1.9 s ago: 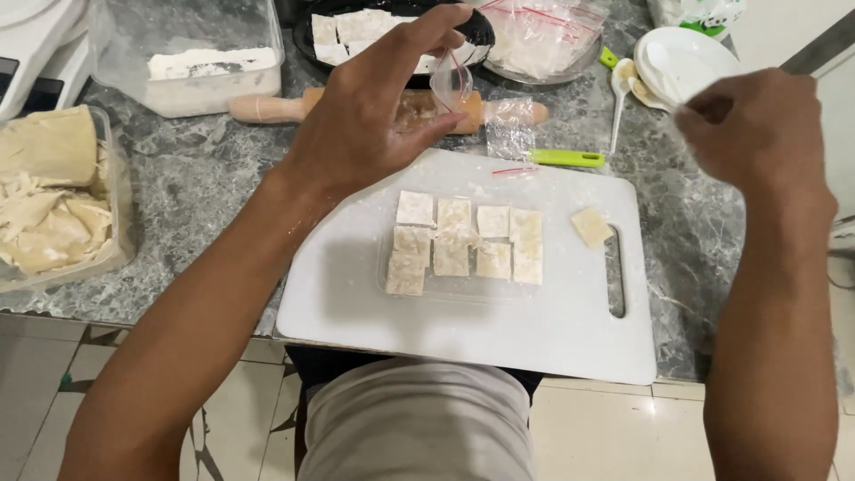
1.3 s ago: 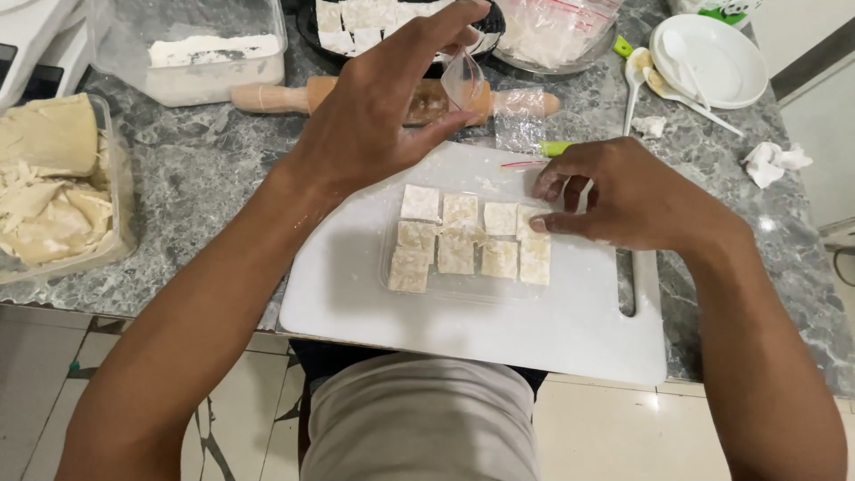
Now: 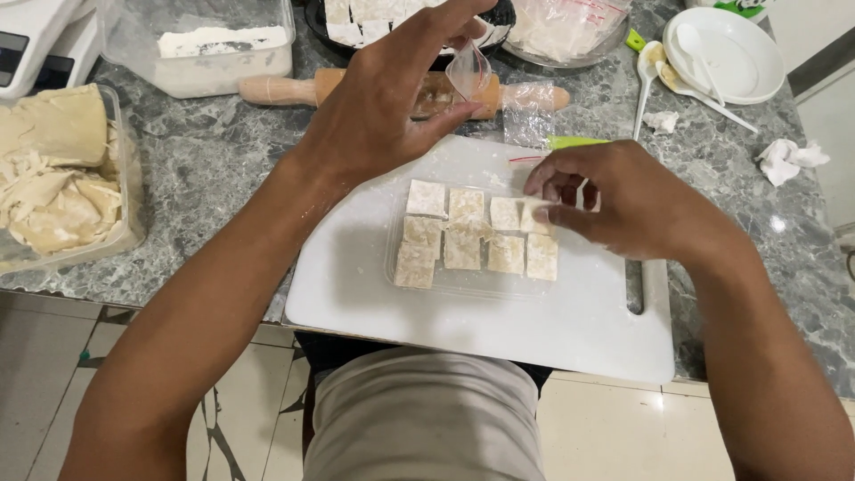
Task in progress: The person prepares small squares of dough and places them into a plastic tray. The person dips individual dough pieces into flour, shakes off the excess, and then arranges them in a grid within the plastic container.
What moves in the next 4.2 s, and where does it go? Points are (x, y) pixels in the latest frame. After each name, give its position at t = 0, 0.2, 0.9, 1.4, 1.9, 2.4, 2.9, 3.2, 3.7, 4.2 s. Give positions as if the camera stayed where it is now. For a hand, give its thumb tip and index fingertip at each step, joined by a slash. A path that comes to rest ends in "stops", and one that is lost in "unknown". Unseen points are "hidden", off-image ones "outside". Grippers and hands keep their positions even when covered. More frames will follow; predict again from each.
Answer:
small clear zip bag with red seal: (468, 72) (468, 71) (465, 72) (465, 72) (464, 73) (473, 83) (512, 116) (522, 118) (528, 128) (522, 145)
floured dough square: (537, 216) (542, 198) (544, 183) (532, 185) (529, 183) (540, 158) (565, 117) (575, 102) (543, 133) hidden
left hand: (481, 113)/(481, 4) (479, 113)/(482, 4) (481, 115)/(479, 4) (481, 113)/(479, 3) (477, 112)/(478, 3) (481, 124)/(492, 18) (509, 147)/(534, 49) (519, 145)/(542, 49) (525, 145)/(550, 56) (526, 141)/(557, 75)
right hand: (542, 217)/(536, 198) (546, 186)/(540, 196) (527, 196)/(523, 184) (552, 183)/(521, 180) (531, 215)/(514, 175) (535, 176)/(533, 158) (548, 133)/(557, 115) (562, 109)/(548, 115) (547, 117)/(550, 135) (535, 123)/(548, 153)

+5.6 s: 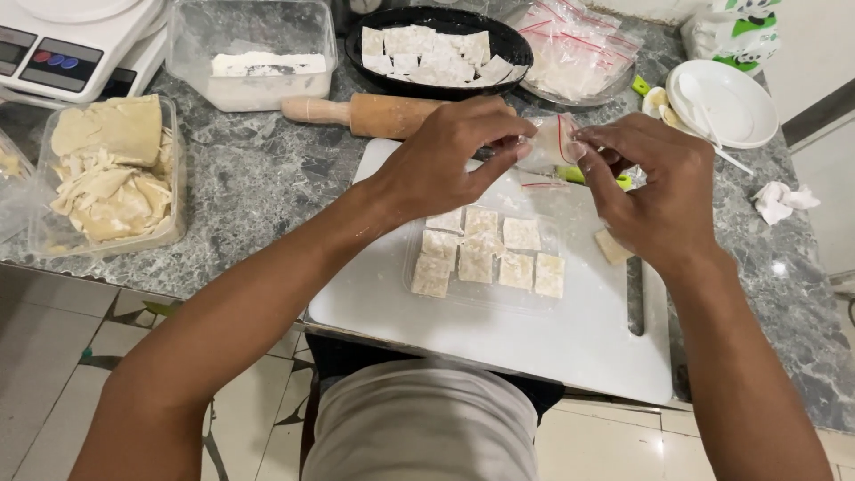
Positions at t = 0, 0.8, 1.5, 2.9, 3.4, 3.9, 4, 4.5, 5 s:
small clear zip bag with red seal: (545, 174) (545, 174) (545, 174) (545, 174) (545, 174) (545, 174) (545, 174) (554, 150) (550, 159)
floured dough square: (538, 151) (536, 175) (546, 186) hidden hidden hidden hidden hidden hidden
left hand: (526, 148)/(534, 137) (534, 153)/(534, 147) (517, 126)/(522, 114) outside outside outside outside (519, 147)/(543, 95) (522, 213)/(576, 120)
right hand: (575, 145)/(575, 138) (576, 146)/(591, 115) (581, 155)/(567, 150) (495, 34)/(487, 57) outside (497, 74)/(494, 69) (546, 134)/(552, 122) (570, 151)/(594, 142) (561, 160)/(577, 115)

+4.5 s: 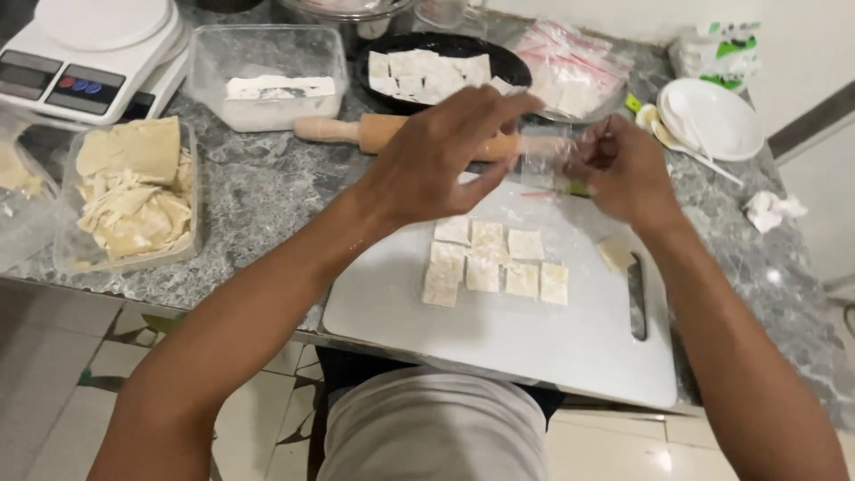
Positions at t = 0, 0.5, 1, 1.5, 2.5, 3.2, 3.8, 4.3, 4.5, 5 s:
small clear zip bag with red seal: (546, 163) (543, 171) (520, 181) (522, 171) (518, 174) (527, 167) (505, 154) stops
floured dough square: (525, 244) (525, 244) (525, 244) (525, 244) (525, 244) (525, 244) (521, 242) (522, 236) (534, 220) (528, 209)
left hand: (515, 160)/(535, 113) (519, 222)/(566, 134) (524, 154)/(524, 89) (495, 147)/(511, 87) (540, 212)/(545, 110) (534, 196)/(547, 126) (522, 176)/(531, 101) stops
right hand: (562, 164)/(583, 155) (553, 172)/(567, 130) (529, 196)/(529, 177) (548, 175)/(550, 181) (553, 166)/(546, 182) (578, 165)/(559, 192) (521, 259)/(522, 233) (523, 229)/(523, 232) (532, 205)/(549, 231) (532, 210)/(531, 219)

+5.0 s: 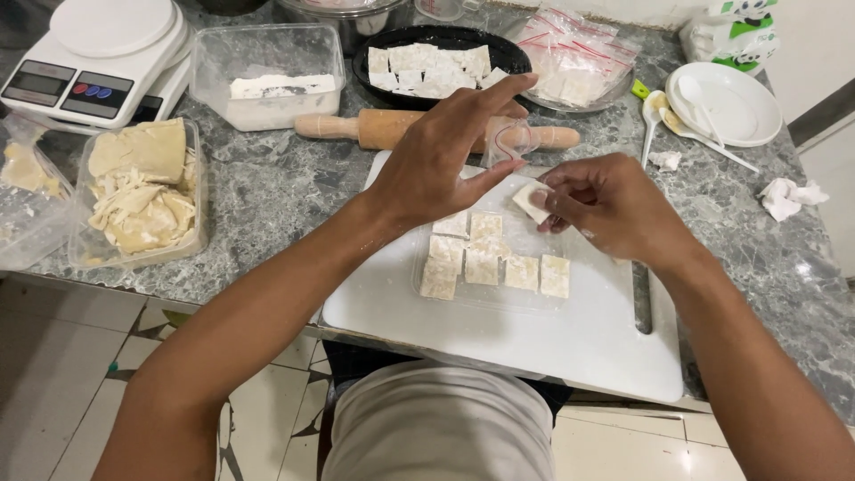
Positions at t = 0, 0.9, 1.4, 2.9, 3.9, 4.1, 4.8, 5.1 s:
small clear zip bag with red seal: (509, 142) (522, 168) (525, 175) (537, 146) (582, 141) (604, 131) (603, 136) (633, 125)
floured dough square: (533, 200) (554, 166) (538, 177) (537, 148) (584, 148) (611, 132) (612, 133) (644, 122)
left hand: (524, 168)/(526, 85) (537, 199)/(551, 111) (538, 199)/(553, 117) (519, 144)/(524, 107) (501, 108)/(500, 96) (493, 102)/(494, 94) (454, 64)/(456, 50) (408, 29)/(410, 16)
right hand: (534, 200)/(534, 210) (553, 157)/(559, 157) (549, 160)/(560, 169) (572, 142)/(573, 127) (614, 133)/(629, 104) (639, 120)/(648, 97) (643, 112)/(648, 96) (674, 98)/(679, 92)

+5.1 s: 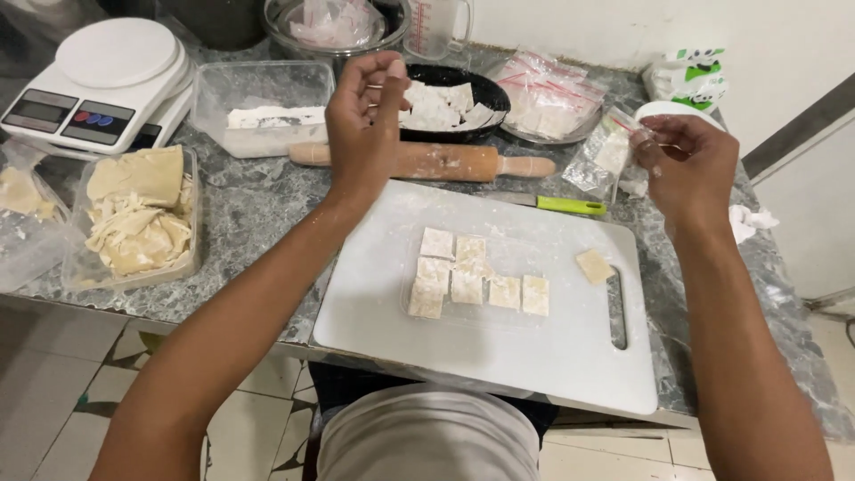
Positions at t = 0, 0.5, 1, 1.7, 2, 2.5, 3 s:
floured dough square: (612, 152) (595, 140) hidden hidden hidden hidden hidden
left hand: (400, 71)/(401, 59) (371, 45)/(365, 31) outside outside outside outside outside
right hand: (637, 132)/(640, 127) (616, 122)/(616, 114) (526, 44)/(530, 21) (395, 94)/(384, 77) (393, 86)/(387, 68) (559, 141)/(559, 124) (663, 158)/(666, 143)

